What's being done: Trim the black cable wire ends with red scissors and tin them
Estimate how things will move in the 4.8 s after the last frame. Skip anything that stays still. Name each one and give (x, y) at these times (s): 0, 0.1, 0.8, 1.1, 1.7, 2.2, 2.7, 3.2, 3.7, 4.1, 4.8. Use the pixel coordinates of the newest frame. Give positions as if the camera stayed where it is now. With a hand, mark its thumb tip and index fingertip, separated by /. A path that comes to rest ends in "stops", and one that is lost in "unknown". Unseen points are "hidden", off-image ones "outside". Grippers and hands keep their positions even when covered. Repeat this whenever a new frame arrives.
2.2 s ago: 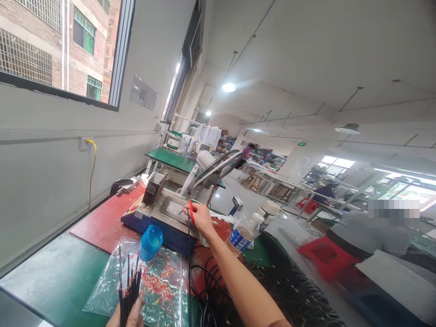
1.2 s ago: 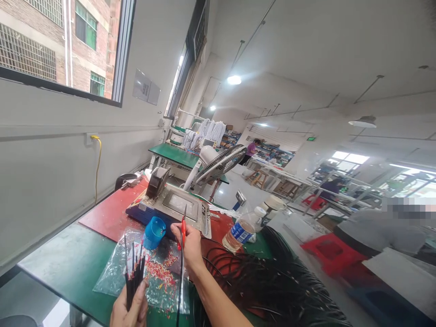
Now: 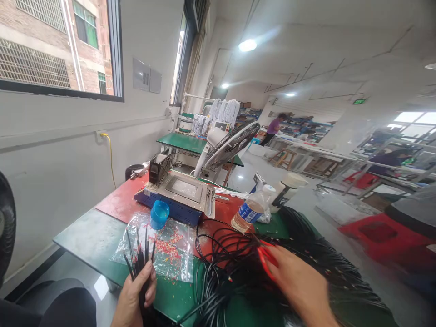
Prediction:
red scissors: (264, 257) (243, 256) (190, 262) (190, 262) (183, 277) (182, 276) (191, 262) (178, 272) (175, 271) (176, 272) (188, 263)
bundle of black cables: (141, 271) (143, 270) (156, 270) (146, 265) (143, 266) (143, 264) (151, 268) (142, 268) (141, 267) (141, 268) (151, 271)
left hand: (151, 259)/(154, 276) (155, 260)/(156, 278) (176, 269)/(175, 287) (165, 258)/(163, 261) (166, 259)/(160, 262) (163, 259)/(161, 264) (173, 267)/(170, 271) (163, 262)/(160, 265) (162, 263)/(158, 270) (161, 263)/(157, 268) (170, 270)/(171, 282)
right hand: (261, 254)/(258, 257) (233, 254)/(230, 255) (178, 265)/(174, 273) (177, 269)/(179, 266) (172, 279)/(190, 283) (175, 279)/(192, 284) (180, 252)/(180, 273) (174, 273)/(184, 277) (176, 273)/(180, 268) (179, 264)/(182, 270) (178, 258)/(180, 274)

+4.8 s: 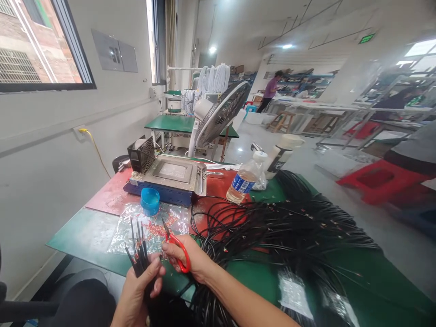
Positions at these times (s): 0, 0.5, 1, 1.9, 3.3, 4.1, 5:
red scissors: (176, 247) (176, 261) (173, 260) (173, 254) (172, 264) (173, 259) (151, 294)
bundle of black cables: (140, 261) (143, 266) (140, 261) (139, 263) (140, 266) (141, 265) (131, 276)
left hand: (159, 256)/(163, 267) (160, 264)/(163, 283) (156, 258)/(160, 278) (156, 257)/(159, 277) (156, 265)/(159, 287) (158, 265)/(160, 287) (147, 261)/(150, 264)
right hand: (163, 245)/(170, 259) (160, 260)/(169, 269) (161, 252)/(164, 271) (158, 253)/(165, 266) (158, 261)/(166, 272) (159, 257)/(169, 268) (149, 295)/(151, 295)

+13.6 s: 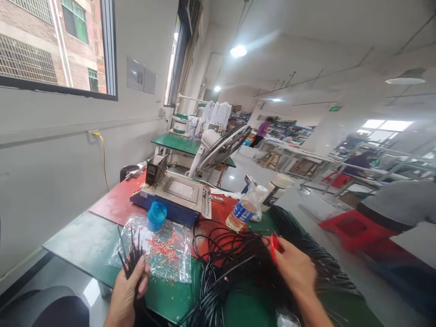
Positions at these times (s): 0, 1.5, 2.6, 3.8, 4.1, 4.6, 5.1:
red scissors: (275, 246) (182, 274) (183, 270) (184, 269) (185, 271) (186, 276) (185, 280)
bundle of black cables: (133, 266) (141, 265) (145, 265) (152, 271) (153, 272) (152, 275) (152, 281)
left hand: (144, 256)/(148, 271) (157, 254)/(152, 275) (162, 257)/(158, 271) (165, 265)/(166, 286) (167, 266)/(168, 287) (167, 270)/(169, 290) (169, 276)/(168, 296)
right hand: (262, 240)/(263, 245) (170, 282)/(185, 278) (171, 270)/(183, 278) (174, 267)/(173, 282) (176, 260)/(174, 281) (175, 267)/(174, 286) (172, 268)/(176, 294)

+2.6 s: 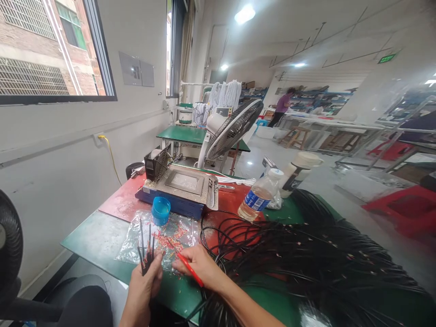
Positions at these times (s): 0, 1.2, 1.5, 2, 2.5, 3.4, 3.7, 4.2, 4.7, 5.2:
red scissors: (187, 264) (184, 265) (185, 267) (186, 272) (185, 276) (186, 272) (185, 271) (186, 262) (157, 298) (175, 206)
bundle of black cables: (146, 261) (153, 266) (154, 268) (152, 271) (152, 277) (153, 270) (154, 267) (151, 270) (142, 282) (129, 264)
single black cable: hidden hidden hidden hidden hidden hidden hidden hidden (150, 269) (175, 256)
left hand: (163, 253)/(161, 266) (166, 260)/(168, 281) (168, 262)/(170, 282) (167, 266)/(170, 285) (169, 272)/(170, 291) (168, 263)/(171, 280) (168, 264)/(172, 285) (165, 262)/(168, 271) (153, 262)/(157, 263) (138, 253)/(146, 257)
right hand: (173, 265)/(186, 273) (171, 264)/(175, 277) (174, 257)/(175, 277) (174, 263)/(175, 281) (170, 265)/(177, 290) (173, 265)/(174, 284) (174, 259)/(174, 284) (168, 264)/(173, 273) (155, 296)/(153, 296) (164, 198)/(170, 203)

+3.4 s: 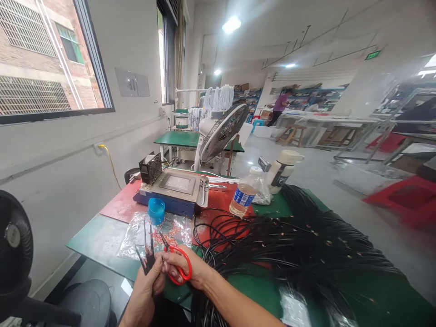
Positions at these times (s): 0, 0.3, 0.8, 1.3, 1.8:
red scissors: (176, 260) (175, 259) (177, 253) (151, 283) (168, 205)
bundle of black cables: (149, 261) (149, 258) (148, 261) (139, 272) (128, 257)
single black cable: hidden hidden hidden (146, 260) (168, 248)
left hand: (161, 254)/(165, 270) (162, 255)/(165, 273) (159, 254)/(162, 263) (149, 255)/(152, 256) (136, 248)/(144, 252)
right hand: (164, 254)/(166, 271) (166, 249)/(167, 272) (161, 254)/(166, 264) (149, 281)/(149, 282) (158, 198)/(164, 202)

